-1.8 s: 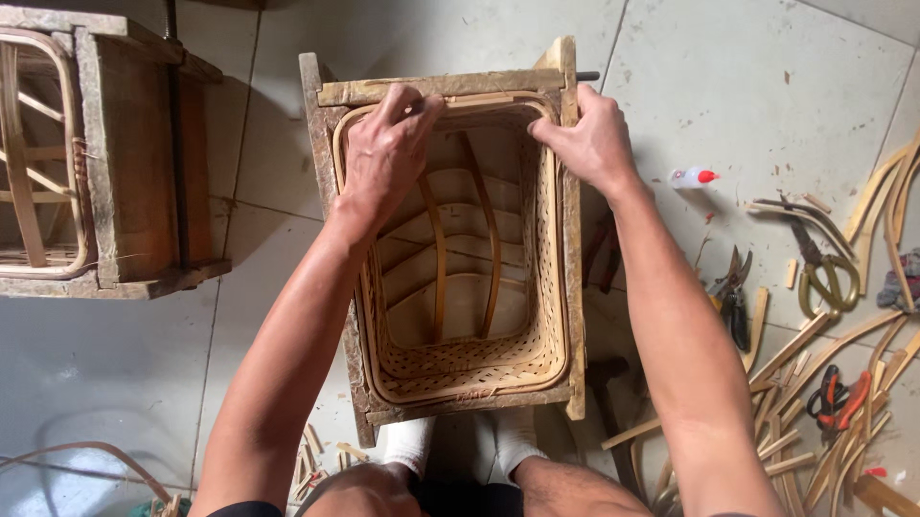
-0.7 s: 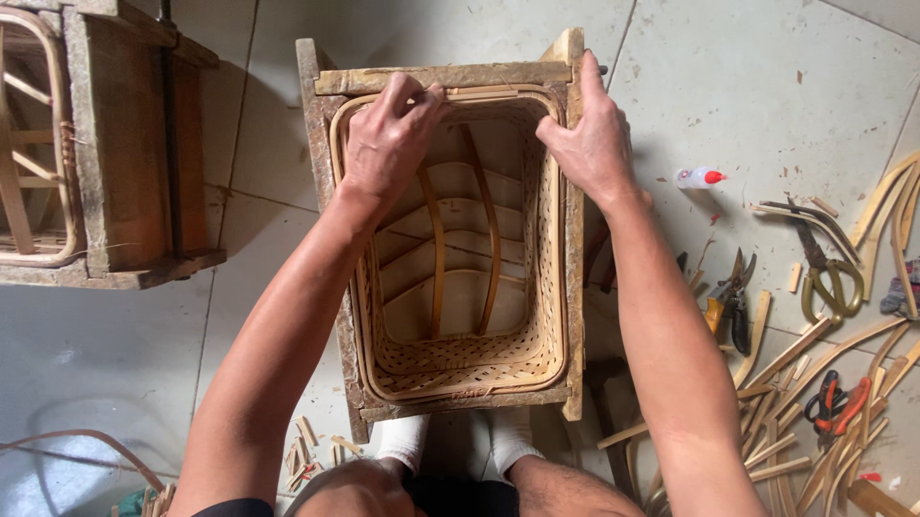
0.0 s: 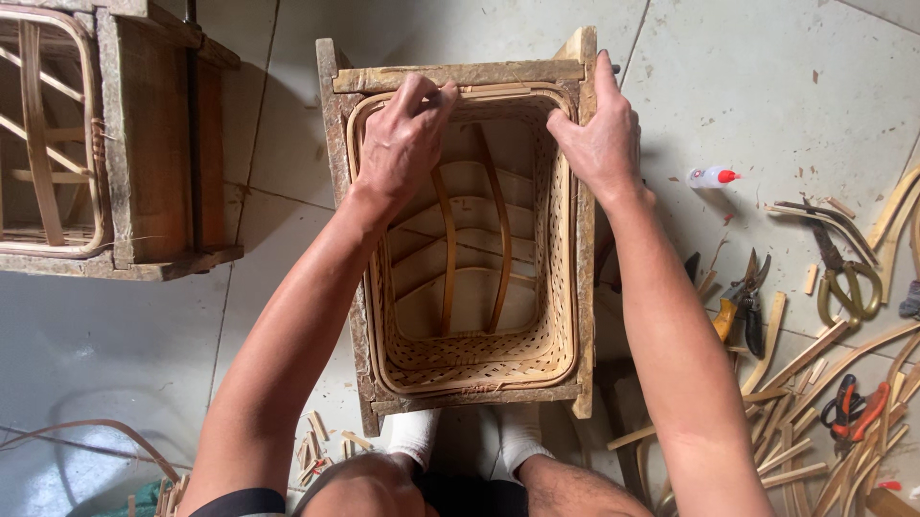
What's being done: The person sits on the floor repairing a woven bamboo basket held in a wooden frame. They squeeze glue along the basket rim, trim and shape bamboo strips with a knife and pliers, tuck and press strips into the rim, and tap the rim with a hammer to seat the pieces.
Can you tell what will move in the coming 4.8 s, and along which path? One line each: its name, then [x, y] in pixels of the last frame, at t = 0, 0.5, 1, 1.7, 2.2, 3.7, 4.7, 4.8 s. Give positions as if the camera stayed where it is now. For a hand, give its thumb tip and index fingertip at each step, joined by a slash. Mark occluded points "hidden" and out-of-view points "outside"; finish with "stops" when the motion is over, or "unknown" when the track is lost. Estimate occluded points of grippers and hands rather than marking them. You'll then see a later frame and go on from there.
yellow-handled pruning shears: [737, 300] [737, 300] [749, 318] outside [509, 199] [492, 178] [729, 283] [729, 283]
bamboo rim strip: [510, 93] [490, 97] [495, 90] [511, 89] [510, 91] [511, 97] stops
left hand: [438, 102]/[452, 86] [427, 101]/[434, 103] [427, 94]/[438, 96] [450, 100]/[464, 85] [454, 115]/[463, 88] [445, 120]/[464, 93] [481, 123]/[475, 108] [479, 125]/[474, 109]
right hand: [558, 115]/[611, 51] [791, 246]/[843, 227] [724, 304]/[767, 308] [898, 271]/[883, 260] [487, 227]/[497, 225] [482, 207]/[489, 207] [722, 265]/[791, 244] [705, 226]/[727, 207]

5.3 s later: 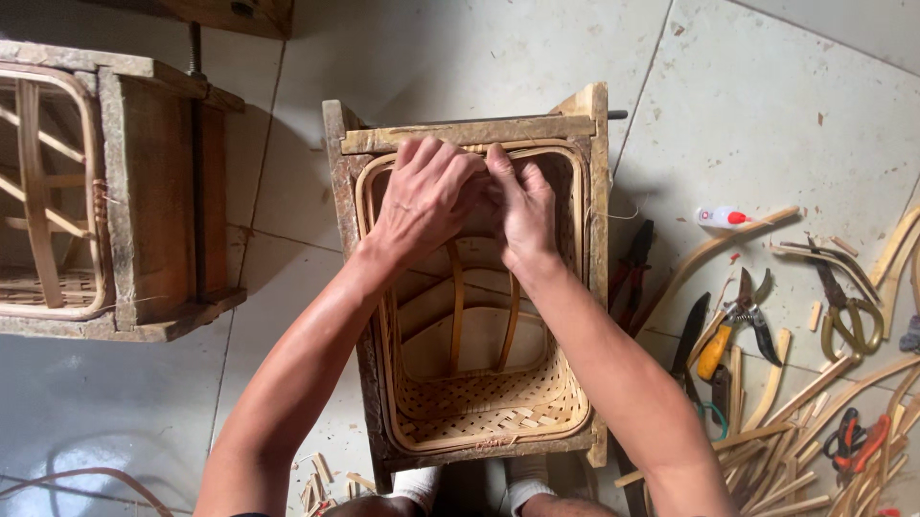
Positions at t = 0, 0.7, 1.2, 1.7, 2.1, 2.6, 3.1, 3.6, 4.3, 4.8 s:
dark ball-peen hammer: [623, 425] [623, 425] [623, 425] [623, 425] [623, 425] [623, 425] [616, 413] [756, 484] [650, 403] [646, 400]
woven bamboo basket in wooden frame: [476, 294] [476, 294] [476, 294] [475, 296] [487, 257] [477, 272] [452, 286] [449, 289] [435, 296] [435, 296]
bamboo rim strip: [529, 151] [532, 162] [530, 156] [517, 149] [513, 111] [496, 122] [462, 131] [474, 129] [473, 131] [462, 140]
left hand: [480, 189]/[475, 161] [475, 201]/[490, 182] [490, 192]/[485, 178] [474, 175]/[469, 175] [472, 134]/[455, 140] [445, 146]/[442, 155] [425, 147]/[427, 149] [441, 157]/[427, 164] [433, 147]/[428, 168] [426, 157]/[422, 168]
right hand: [496, 156]/[496, 166] [505, 173]/[508, 170] [503, 160]/[504, 159] [551, 164]/[588, 139] [554, 145]/[588, 112] [640, 410]/[648, 394] [622, 440]/[640, 429] [716, 486]/[704, 473] [655, 422]/[647, 429] [671, 435]/[690, 411]

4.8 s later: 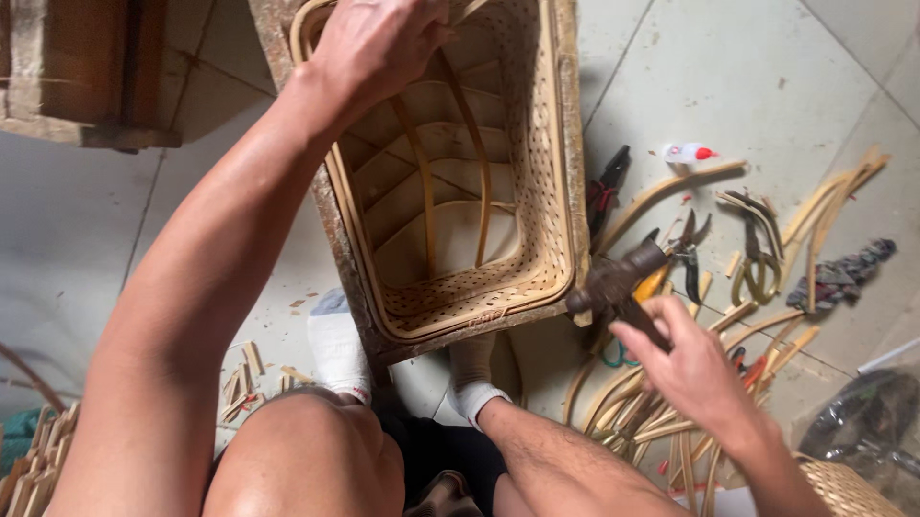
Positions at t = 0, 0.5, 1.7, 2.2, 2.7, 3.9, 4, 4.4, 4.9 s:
dark ball-peen hammer: [621, 287] [556, 250] [429, 295] [433, 294] [563, 257] [687, 219] [670, 155] outside [621, 24]
bamboo rim strip: [474, 7] outside hidden hidden hidden outside stops
right hand: [625, 332]/[641, 314] [589, 294]/[589, 250] [458, 325]/[457, 289] [463, 329]/[462, 291] [585, 289]/[585, 287] [675, 253]/[654, 272] [658, 200]/[643, 213] [583, 51]/[595, 16] [613, 71]/[618, 71]

